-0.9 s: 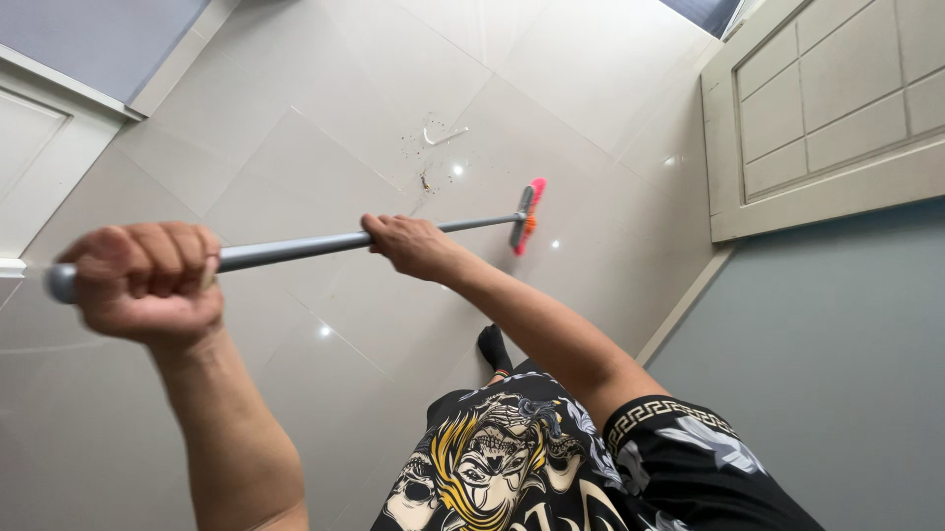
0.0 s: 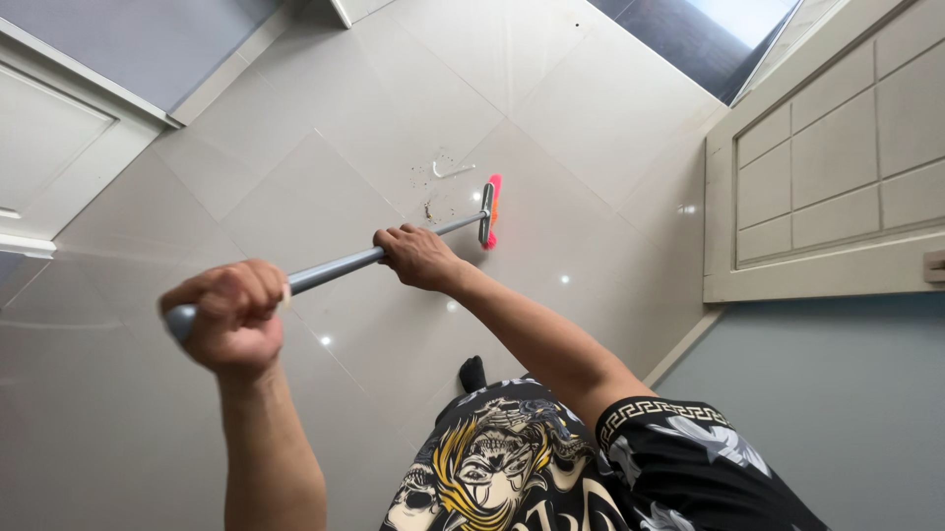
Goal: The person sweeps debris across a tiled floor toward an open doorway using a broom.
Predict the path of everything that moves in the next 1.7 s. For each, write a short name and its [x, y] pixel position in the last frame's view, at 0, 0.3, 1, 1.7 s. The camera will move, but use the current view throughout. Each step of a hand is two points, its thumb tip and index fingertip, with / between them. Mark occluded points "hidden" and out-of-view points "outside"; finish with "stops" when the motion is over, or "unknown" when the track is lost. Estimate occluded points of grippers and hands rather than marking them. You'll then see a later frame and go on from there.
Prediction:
pink broom with gray handle: [376, 255] [426, 267] [532, 234] [488, 252]
left hand: [234, 272]/[232, 320] [314, 216]/[309, 263] [542, 183]/[527, 208] [473, 204]/[462, 233]
right hand: [384, 258]/[388, 249] [431, 275]/[436, 260] [894, 258]/[908, 249] outside

